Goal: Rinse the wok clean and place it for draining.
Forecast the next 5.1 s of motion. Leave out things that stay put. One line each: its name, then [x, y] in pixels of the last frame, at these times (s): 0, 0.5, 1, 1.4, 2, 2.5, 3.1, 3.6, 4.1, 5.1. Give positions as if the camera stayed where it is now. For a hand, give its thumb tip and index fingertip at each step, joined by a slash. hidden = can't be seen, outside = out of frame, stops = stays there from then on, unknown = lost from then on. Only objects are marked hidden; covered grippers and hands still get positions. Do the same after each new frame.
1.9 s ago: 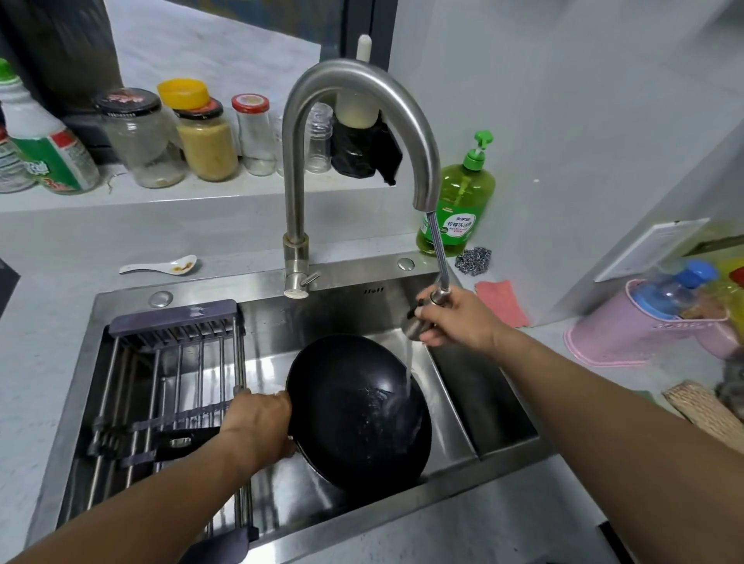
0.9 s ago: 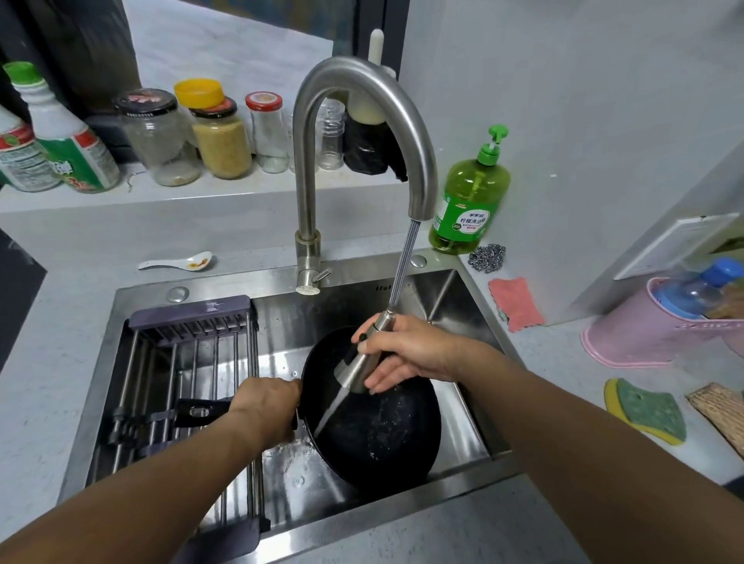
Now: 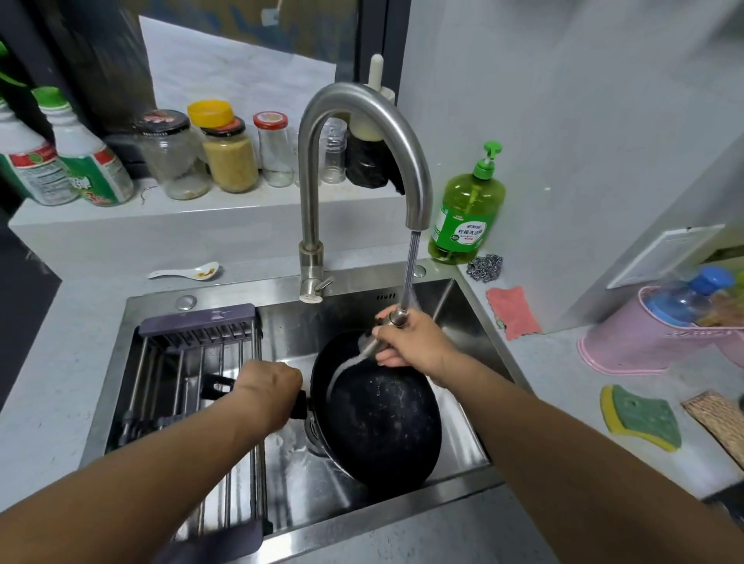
black wok with long handle: [375, 413] [384, 406] [393, 391] [394, 397] [379, 375] [382, 384] [363, 372] [383, 390] [381, 396] [374, 395]
steel pull-out faucet spray head: [382, 333] [400, 340] [356, 277] [369, 287] [357, 278] [335, 281] [396, 272] [403, 275] [401, 278] [417, 257]
left hand: [277, 388]/[283, 379] [296, 396]/[277, 382] [310, 382]/[303, 369] [308, 361]/[302, 350] [326, 335]/[304, 327] [315, 340]/[297, 356] [276, 354]/[267, 335] [259, 374]/[242, 358] [261, 372]/[252, 356] [243, 407]/[234, 390]
right hand: [375, 332]/[376, 323] [394, 337]/[396, 330] [355, 262]/[355, 262] [363, 278]/[365, 273] [357, 263]/[356, 264] [336, 267]/[330, 267] [389, 266]/[390, 257] [394, 265]/[394, 258] [387, 258]/[387, 250] [396, 236]/[402, 221]

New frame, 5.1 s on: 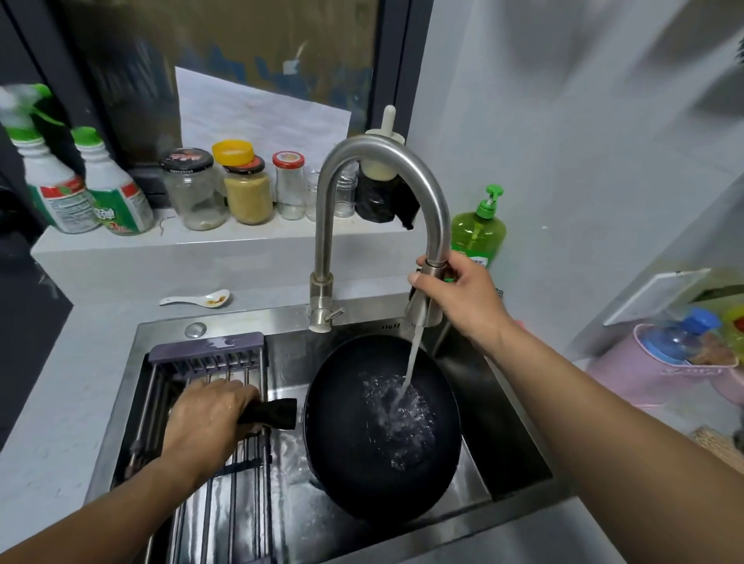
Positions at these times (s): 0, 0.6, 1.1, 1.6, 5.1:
black wok with long handle: [382, 427] [394, 444] [393, 429] [352, 442] [209, 456]
left hand: [253, 438]/[247, 420] [279, 453]/[268, 432] [287, 445]/[250, 457] [231, 445]/[200, 424] [345, 525]/[349, 535]
right hand: [411, 276]/[416, 261] [470, 410]/[485, 412] [472, 371]/[472, 403] [427, 460]/[411, 464] [273, 529]/[286, 495]

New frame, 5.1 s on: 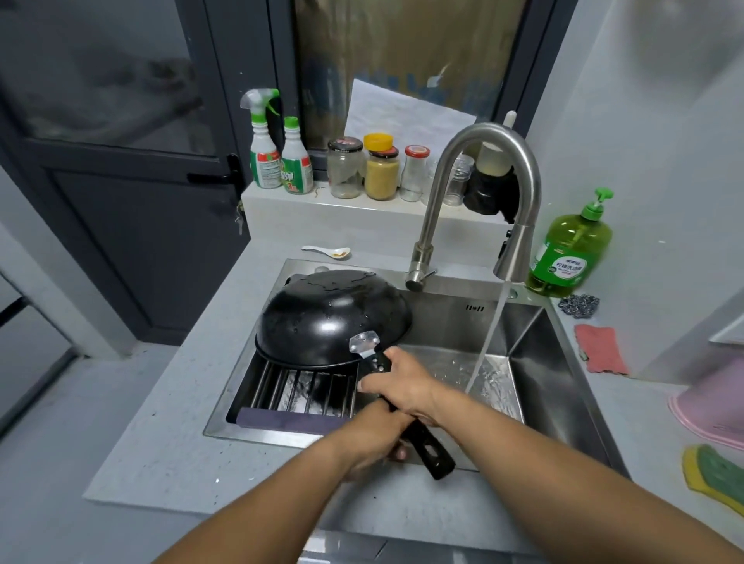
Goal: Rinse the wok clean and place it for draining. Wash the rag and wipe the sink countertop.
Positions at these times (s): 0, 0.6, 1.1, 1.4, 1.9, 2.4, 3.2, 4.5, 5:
black wok with long handle: [332, 316] [332, 281] [334, 326] [351, 356] [314, 323] [316, 319] [296, 318] stops
pink and green rag: [601, 349] [601, 349] [601, 349] [601, 349] [601, 349] [601, 349] [601, 349] [526, 362] [576, 312]
left hand: [406, 409]/[409, 416] [310, 409]/[312, 401] [230, 432]/[232, 411] [218, 414]/[225, 396] [203, 415]/[214, 389] [237, 381]/[228, 362] [468, 281]/[459, 281] [521, 344]/[540, 359] [572, 327]/[571, 343]
right hand: [358, 386]/[370, 370] [283, 355]/[311, 350] [256, 381]/[259, 391] [257, 385]/[261, 390] [229, 379]/[231, 379] [240, 360]/[245, 377] [505, 333]/[489, 334] [551, 322]/[534, 328] [586, 307]/[582, 303]

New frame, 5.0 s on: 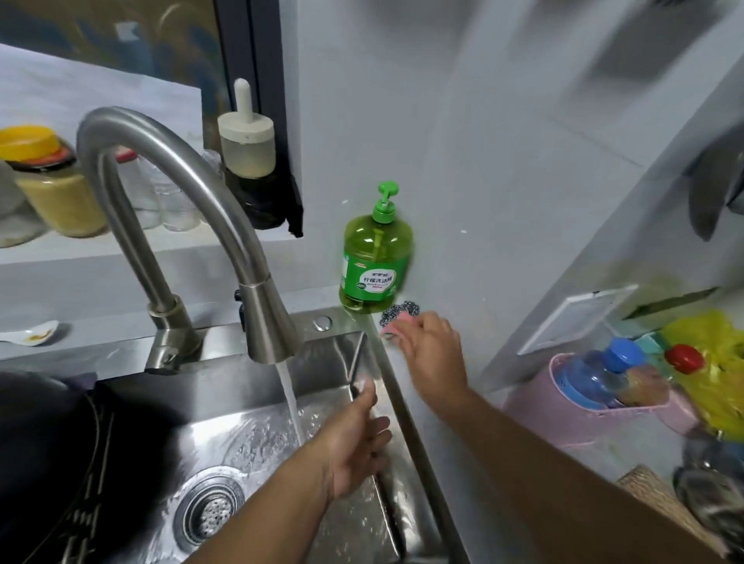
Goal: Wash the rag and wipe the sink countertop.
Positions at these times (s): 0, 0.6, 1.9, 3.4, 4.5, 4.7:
pink and green rag: [401, 324] [431, 449] hidden [116, 548] outside outside
left hand: [378, 383]/[386, 394] [287, 420]/[293, 430] [171, 504]/[184, 489] [18, 552]/[35, 533] outside outside
right hand: [398, 337]/[395, 330] [425, 455]/[434, 451] outside [66, 561]/[82, 547] outside outside

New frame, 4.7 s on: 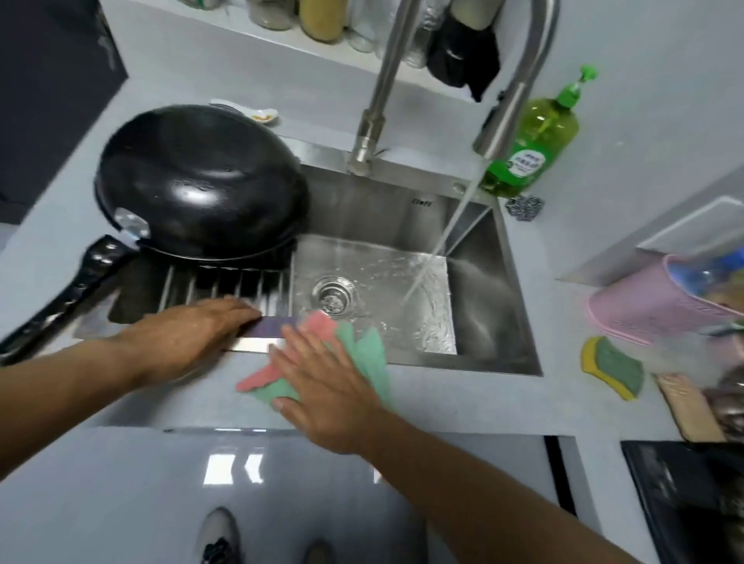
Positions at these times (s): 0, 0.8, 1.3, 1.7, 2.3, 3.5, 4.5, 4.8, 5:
pink and green rag: [331, 363] [392, 379] [201, 361] [50, 302] [15, 274] [172, 94] [269, 96] [204, 106] [259, 114]
white ceramic soup spoon: [251, 113] [251, 113] [251, 113] [251, 113] [251, 113] [229, 98] [206, 70] [176, 48] [202, 94]
left hand: [247, 339]/[263, 311] [238, 317]/[261, 313] [67, 261]/[100, 248] [17, 181]/[76, 237] [42, 254]/[59, 213] [177, 58]/[177, 68] [187, 57]/[183, 59] [166, 45]/[158, 40] [183, 86]/[184, 76]
right hand: [281, 398]/[280, 347] [333, 414]/[321, 363] [126, 404]/[117, 351] [49, 227]/[63, 238] [23, 121]/[33, 97] [223, 49]/[219, 47] [265, 65]/[268, 62] [204, 105]/[185, 100] [254, 114]/[243, 108]

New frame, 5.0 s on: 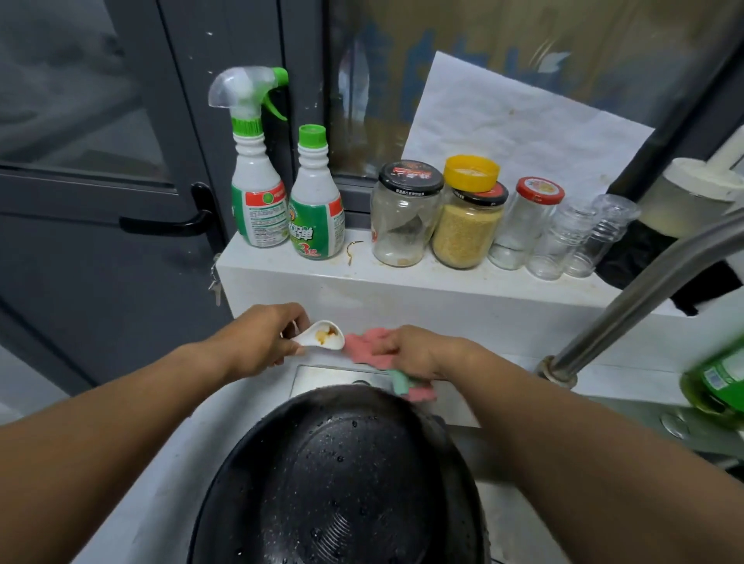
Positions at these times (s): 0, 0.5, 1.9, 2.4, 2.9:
pink and green rag: [386, 358] [452, 358] outside outside [741, 445]
white ceramic soup spoon: [316, 336] [368, 352] [379, 358] stops
left hand: [300, 347]/[303, 338] [351, 361]/[358, 346] [648, 463]/[652, 447] [618, 436]/[648, 425] [687, 445]/[691, 420]
right hand: [383, 364]/[364, 349] [458, 373]/[452, 357] outside unknown

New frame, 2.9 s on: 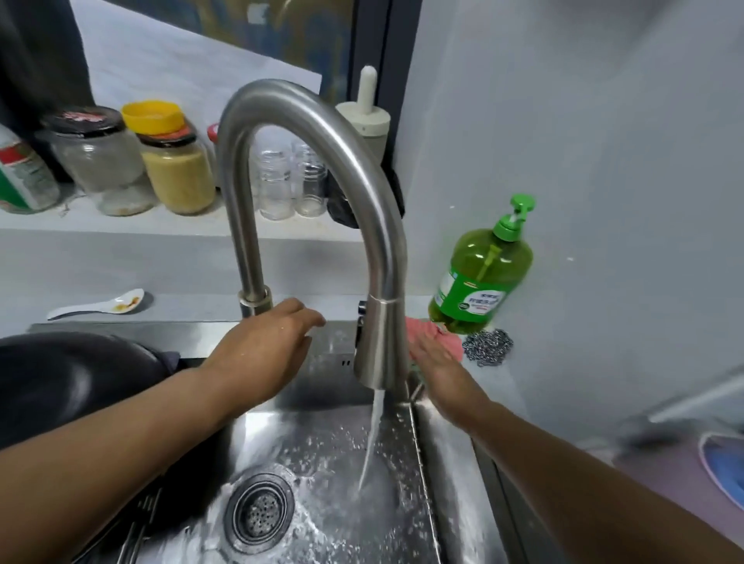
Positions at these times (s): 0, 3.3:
pink and green rag: [432, 341] [376, 416]
left hand: [312, 335]/[328, 316] [325, 403]/[346, 412]
right hand: [417, 361]/[405, 330] [378, 416]/[366, 415]

